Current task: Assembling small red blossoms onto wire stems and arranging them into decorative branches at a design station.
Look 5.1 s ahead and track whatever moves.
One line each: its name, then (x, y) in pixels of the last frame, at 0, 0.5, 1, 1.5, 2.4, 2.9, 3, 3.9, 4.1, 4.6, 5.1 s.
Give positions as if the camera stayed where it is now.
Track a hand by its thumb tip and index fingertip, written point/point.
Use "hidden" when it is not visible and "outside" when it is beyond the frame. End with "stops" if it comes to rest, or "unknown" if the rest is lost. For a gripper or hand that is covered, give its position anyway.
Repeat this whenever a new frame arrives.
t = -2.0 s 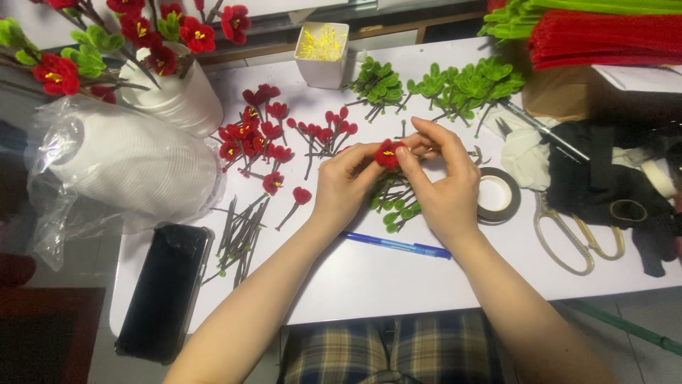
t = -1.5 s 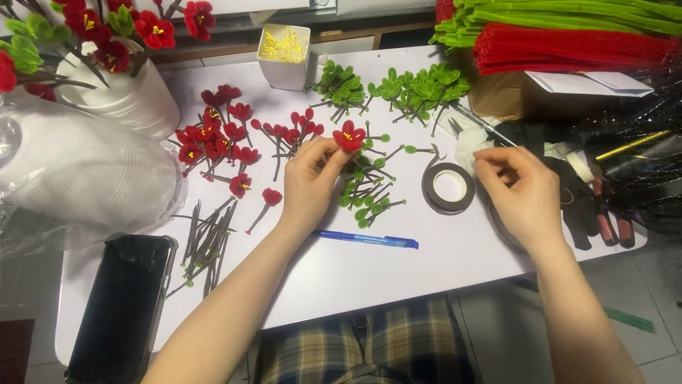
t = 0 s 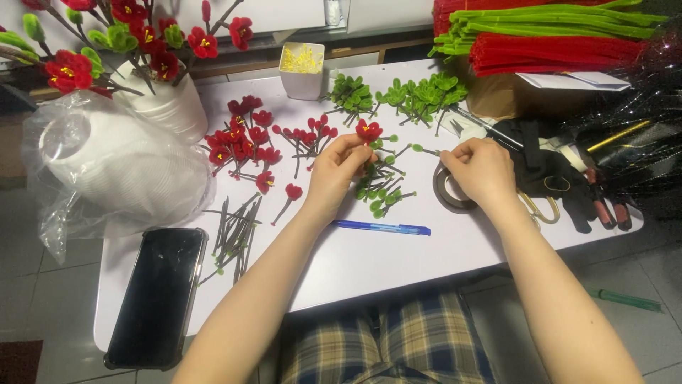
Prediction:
red blossom with yellow stamens on a stem: (369, 131) (377, 136) (389, 151) (403, 156) (406, 153) (413, 157) (416, 156) (418, 165) (415, 161) (403, 150) (407, 149)
left hand: (370, 149)/(371, 140) (375, 151)/(374, 150) (390, 167)/(385, 161) (402, 175)/(401, 166) (398, 175)/(399, 160) (403, 171)/(409, 166) (412, 187)/(411, 167) (409, 181)/(410, 172) (400, 168)/(406, 164) (391, 160)/(397, 159) (393, 160)/(399, 156)
right hand: (448, 155)/(455, 159) (446, 144)/(445, 141) (404, 168)/(407, 147) (408, 169)/(428, 161) (403, 174)/(413, 167) (411, 173)/(420, 170) (413, 172)/(422, 170) (411, 180)/(425, 174) (408, 182)/(420, 175) (405, 173)/(416, 162) (409, 172)/(417, 166)

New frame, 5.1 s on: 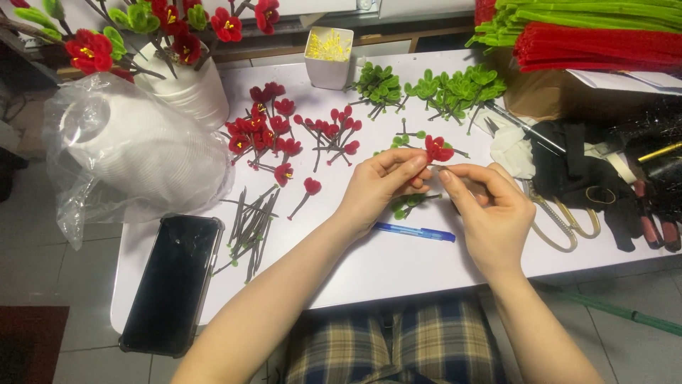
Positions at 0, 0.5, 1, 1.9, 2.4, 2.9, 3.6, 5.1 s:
red blossom with yellow stamens on a stem: (438, 149) (448, 160) (444, 162) (450, 158) (445, 162) (455, 198) (455, 168) (452, 175)
left hand: (421, 161)/(427, 156) (437, 181)/(438, 168) (432, 167)/(440, 160) (437, 178)/(435, 166) (432, 178)/(439, 183) (436, 205)/(444, 216) (445, 181)/(448, 177) (450, 186)/(453, 176)
right hand: (439, 175)/(448, 169) (440, 173)/(447, 176) (442, 180)/(449, 172) (450, 170)/(449, 163) (447, 175)/(447, 173) (449, 207)/(452, 201) (454, 183)/(457, 176) (445, 192)/(446, 186)

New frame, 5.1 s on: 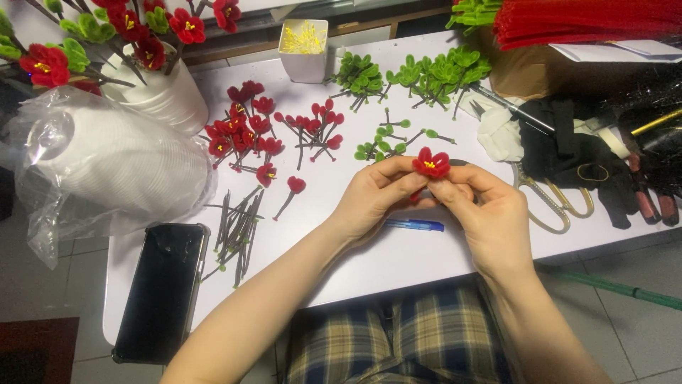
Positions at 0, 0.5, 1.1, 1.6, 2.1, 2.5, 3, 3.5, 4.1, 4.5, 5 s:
red blossom with yellow stamens on a stem: (430, 164) (420, 156) (422, 158) (422, 146) (419, 145) (414, 147) (416, 149) (419, 149) (417, 156) (415, 148) (415, 151)
left hand: (429, 176)/(433, 165) (419, 170)/(422, 165) (425, 174)/(427, 166) (413, 158)/(420, 169) (407, 158)/(419, 166) (425, 172)/(420, 158) (415, 164)/(424, 157) (414, 162)/(422, 162) (422, 175)/(419, 163) (416, 161)/(428, 159) (414, 167)/(427, 167)
right hand: (423, 183)/(425, 176) (423, 182)/(429, 179) (427, 179)/(430, 172) (425, 174)/(429, 173) (421, 168)/(421, 168) (420, 169)/(426, 167) (426, 176)/(422, 172) (424, 175)/(420, 175) (420, 176)/(422, 170) (423, 175)/(418, 173) (417, 181)/(414, 184)

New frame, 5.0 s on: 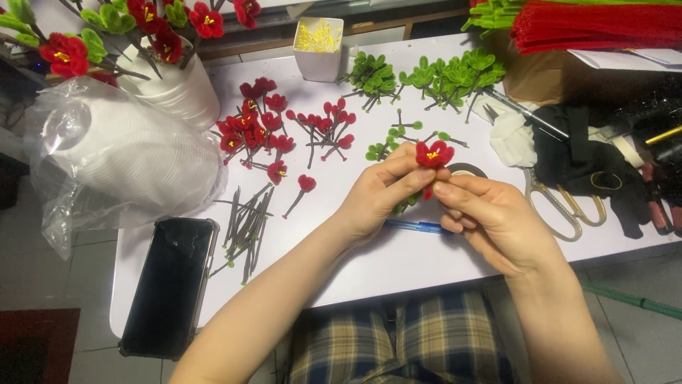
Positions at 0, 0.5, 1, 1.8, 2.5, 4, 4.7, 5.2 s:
red blossom with yellow stamens on a stem: (434, 155) (430, 157) (434, 175) (445, 161) (429, 153) (473, 166) (376, 98) (358, 91)
roll of brown floral tape: (464, 179) (464, 179) (464, 179) (464, 179) (464, 179) (464, 179) (456, 188) (503, 190)
left hand: (433, 171)/(445, 171) (437, 177)/(442, 170) (444, 194)/(442, 179) (440, 185)/(444, 180) (436, 171)/(445, 170) (445, 178)/(438, 179) (383, 130)/(401, 132) (363, 126)/(379, 131)
right hand: (435, 185)/(430, 188) (435, 186)/(436, 184) (441, 196)/(449, 183) (446, 197)/(441, 194) (445, 189)/(435, 190) (450, 189)/(454, 189) (457, 191)/(451, 174) (505, 167)/(507, 160)

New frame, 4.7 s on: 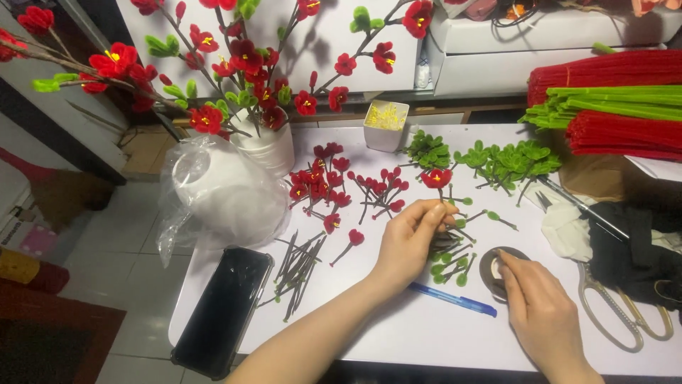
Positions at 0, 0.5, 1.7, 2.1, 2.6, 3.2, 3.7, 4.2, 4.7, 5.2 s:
red blossom with yellow stamens on a stem: (436, 179) (421, 170) (468, 203) (479, 215) (464, 226) (449, 215) (460, 229) (457, 235) (454, 226) (453, 223)
roll of brown floral tape: (505, 273) (557, 284) (569, 280) stops
left hand: (439, 208)/(455, 211) (420, 201)/(434, 207) (457, 221)/(455, 227) (471, 238)/(466, 228) (464, 230)/(465, 219) (449, 219)/(453, 212) (455, 231)/(461, 221) (453, 238)/(460, 227) (453, 232)/(452, 220) (454, 231)/(454, 216)
right hand: (506, 276)/(501, 257) (561, 260)/(563, 253) (456, 229)/(456, 209) (470, 229)/(475, 215) (462, 231)/(467, 225) (476, 218)/(473, 207) (468, 218)/(473, 219) (471, 221)/(471, 232) (466, 221)/(471, 226) (488, 216)/(477, 213)

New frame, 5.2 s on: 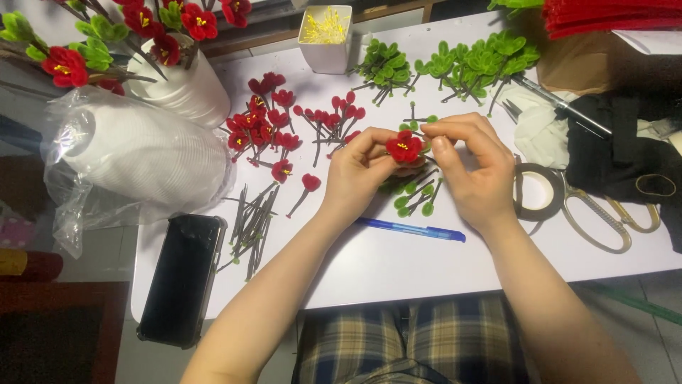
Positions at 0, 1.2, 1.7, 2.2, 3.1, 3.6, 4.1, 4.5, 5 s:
red blossom with yellow stamens on a stem: (404, 147) (408, 152) (414, 157) (416, 158) (414, 158) (412, 155) (412, 160) (414, 149) (416, 159)
left hand: (406, 157)/(405, 139) (409, 162)/(408, 144) (413, 158)/(424, 143) (409, 159)/(415, 150) (410, 161)/(420, 146) (408, 159)/(420, 147) (413, 174)/(431, 164) (410, 162)/(414, 140) (411, 164)/(415, 152)
right hand: (436, 134)/(424, 131) (415, 150)/(420, 142) (436, 135)/(427, 130) (425, 141)/(427, 140) (419, 145)/(424, 142) (420, 142)/(420, 140) (419, 163)/(423, 151) (419, 157)/(425, 146) (423, 155)/(421, 137)

